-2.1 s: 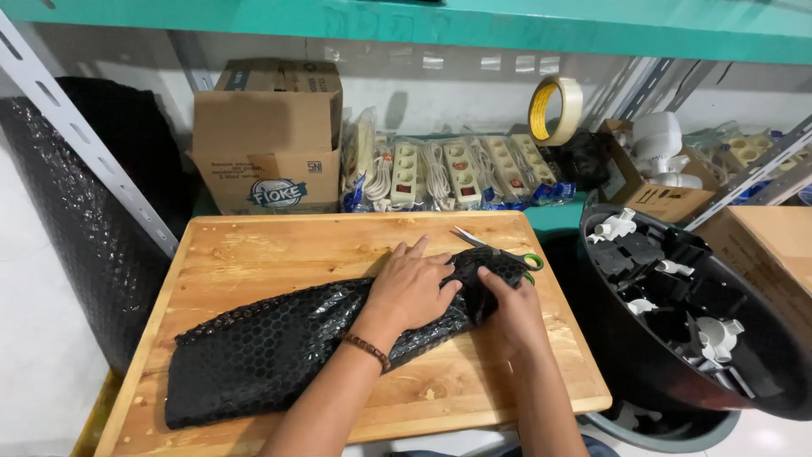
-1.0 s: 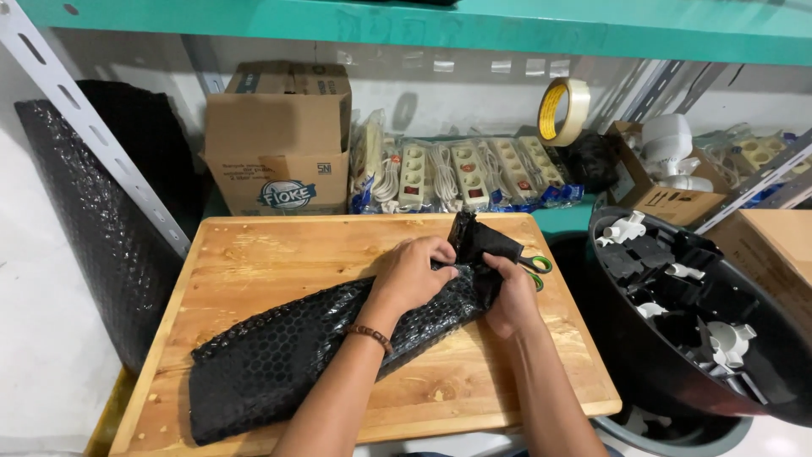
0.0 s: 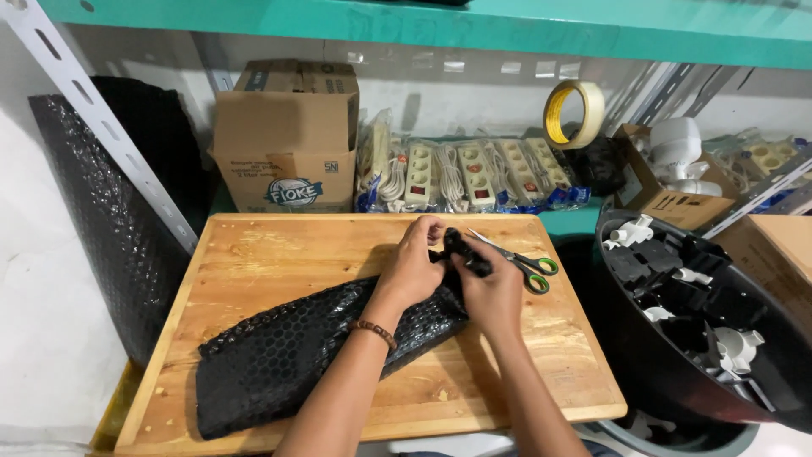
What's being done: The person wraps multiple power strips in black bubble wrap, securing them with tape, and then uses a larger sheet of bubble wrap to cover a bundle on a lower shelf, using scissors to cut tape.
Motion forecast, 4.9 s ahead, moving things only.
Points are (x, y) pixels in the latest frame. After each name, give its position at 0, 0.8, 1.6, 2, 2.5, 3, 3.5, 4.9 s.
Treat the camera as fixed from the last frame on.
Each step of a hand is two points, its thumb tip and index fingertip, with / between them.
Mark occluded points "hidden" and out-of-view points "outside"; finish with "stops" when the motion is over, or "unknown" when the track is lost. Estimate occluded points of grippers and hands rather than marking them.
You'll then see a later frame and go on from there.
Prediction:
left hand: (444, 263)/(443, 231) (437, 246)/(437, 240) (423, 251)/(426, 232) (419, 264)/(421, 273) (451, 286)/(426, 269) (423, 291)/(428, 268) (421, 297)/(429, 267) (434, 292)/(428, 266)
right hand: (454, 259)/(460, 238) (395, 324)/(421, 267) (391, 347)/(414, 279) (410, 356)/(418, 300) (456, 360)/(443, 329) (459, 315)/(453, 279) (466, 304)/(464, 294) (475, 296)/(450, 279)

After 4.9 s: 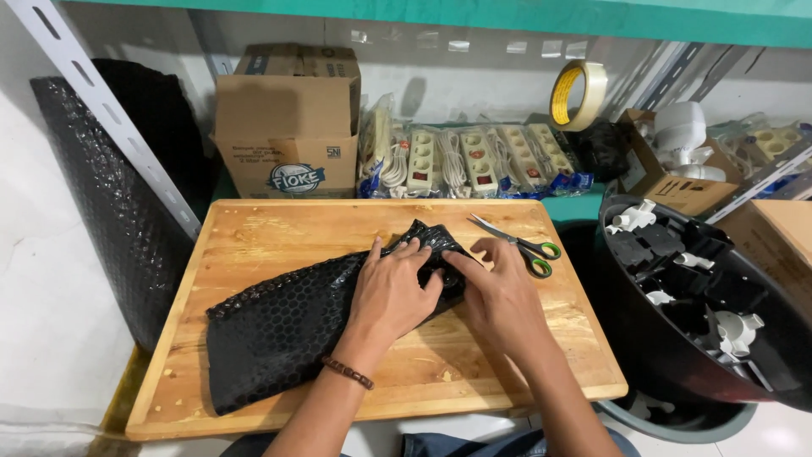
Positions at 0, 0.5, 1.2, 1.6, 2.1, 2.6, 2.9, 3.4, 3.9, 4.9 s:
right hand: (477, 278)/(452, 261) (457, 278)/(464, 279) (464, 288)/(463, 283) (470, 283)/(471, 279) (462, 287)/(466, 264) (461, 287)/(457, 283) (456, 304)/(454, 286) (441, 295)/(441, 291) (439, 302)/(439, 301) (453, 266)/(474, 245)

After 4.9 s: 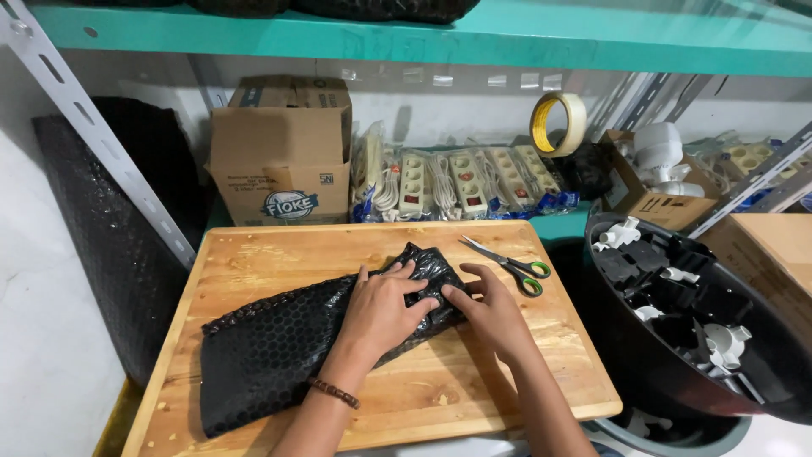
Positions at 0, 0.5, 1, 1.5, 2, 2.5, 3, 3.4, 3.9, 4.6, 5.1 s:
black bubble-wrapped package: (335, 336) (347, 303) (351, 304) (352, 301) (348, 304) stops
strip of clear tape: (496, 77) (496, 77) (503, 70) (504, 61) (457, 232) (453, 281) (448, 284) (446, 281) (449, 285) (449, 293) hidden
left hand: (433, 303)/(429, 281) (440, 280)/(435, 260) stops
right hand: (446, 289)/(466, 267) (450, 267)/(471, 251) (505, 66)/(495, 79) (504, 64)/(502, 78) (463, 236)/(480, 267) (459, 285)/(472, 313) (454, 283)/(469, 316) (450, 283)/(466, 317) (450, 285)/(465, 319) (449, 305)/(463, 317) (455, 309)/(487, 305)

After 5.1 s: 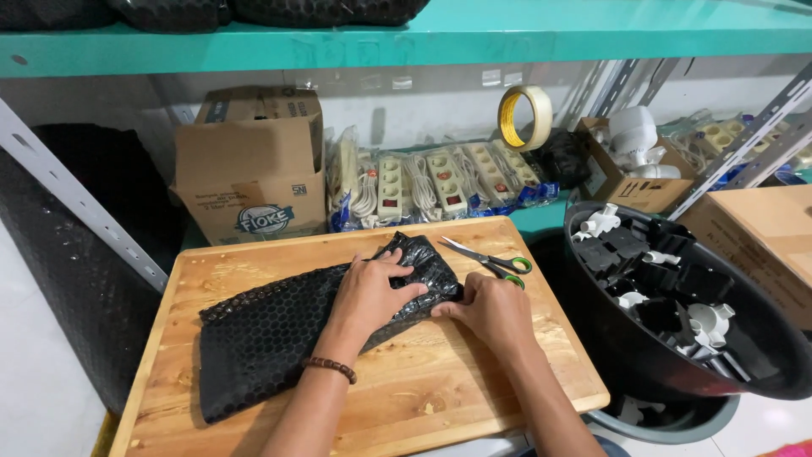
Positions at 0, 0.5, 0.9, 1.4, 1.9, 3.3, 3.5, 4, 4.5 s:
black bubble-wrapped package: (329, 324) (329, 322) (329, 323) (329, 321) (330, 323) (312, 302) stops
left hand: (422, 289)/(413, 268) (423, 287)/(414, 267) (418, 289)/(414, 267) (419, 289)/(411, 269) (419, 287)/(407, 272) (394, 273)/(404, 236) (395, 271)/(407, 235) (402, 281)/(411, 252) (404, 272)/(410, 255)
right hand: (439, 313)/(472, 306) (430, 306)/(427, 287) (431, 308)/(430, 278) (420, 268)/(428, 235) (407, 241)/(393, 237) (419, 254)/(413, 242) (414, 269)/(411, 246) (410, 267)/(414, 259) (411, 271)/(414, 259)

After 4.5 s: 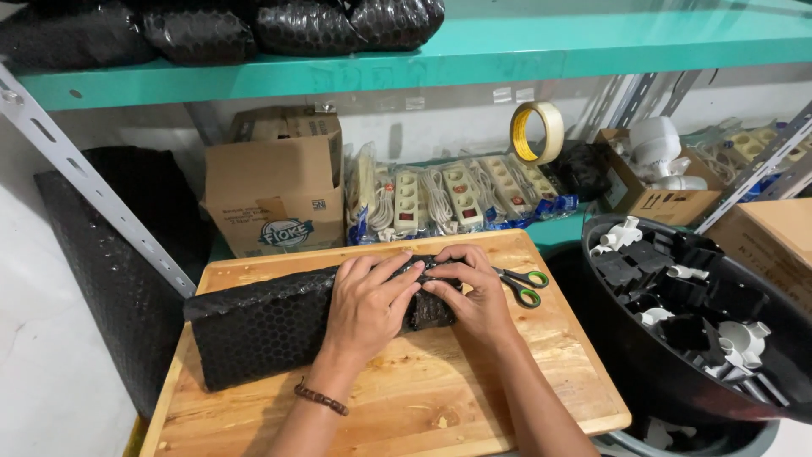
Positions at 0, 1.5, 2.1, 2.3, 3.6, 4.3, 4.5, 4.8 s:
strip of clear tape: (415, 100) (415, 100) (423, 90) (422, 88) (422, 264) (422, 274) stops
right hand: (424, 284)/(426, 272) (439, 222)/(438, 215) (420, 93)/(424, 100) (421, 89)/(425, 101) (432, 269)/(433, 274) (426, 280)/(428, 286) stops

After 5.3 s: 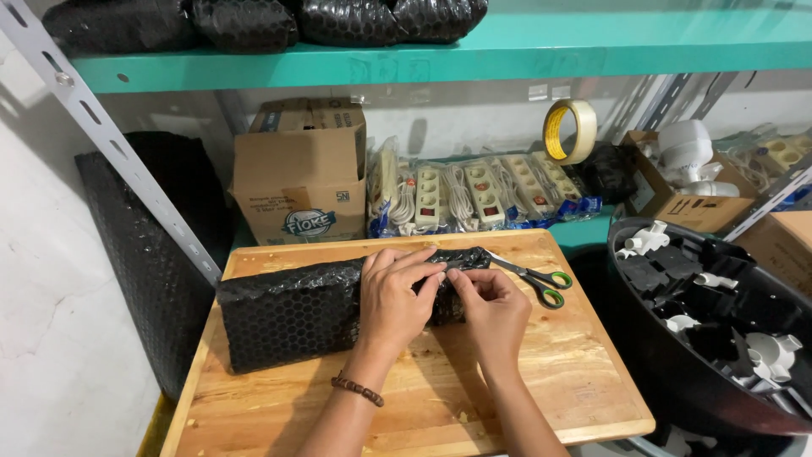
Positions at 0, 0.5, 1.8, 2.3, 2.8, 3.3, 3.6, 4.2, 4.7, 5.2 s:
black bubble-wrapped package: (350, 306) (351, 307) (353, 308) (353, 306) (352, 306) (353, 307) (355, 304) (373, 268) (360, 274) (389, 311)
left hand: (443, 274)/(444, 266) (443, 275)/(444, 268) (443, 276)/(444, 270) (443, 276)/(444, 269) (443, 275)/(443, 268) (443, 280)/(431, 250) (425, 290)/(410, 249) (389, 299)/(389, 339) (349, 265)/(351, 271) (393, 286)/(367, 271)
right hand: (450, 276)/(458, 278) (449, 272)/(451, 254) (447, 255)/(448, 243) (464, 239)/(442, 232) (444, 284)/(442, 248) (447, 300)/(456, 251) (445, 298)/(454, 254) (463, 265)/(465, 250) (490, 264)/(459, 276) (442, 318)/(442, 314)

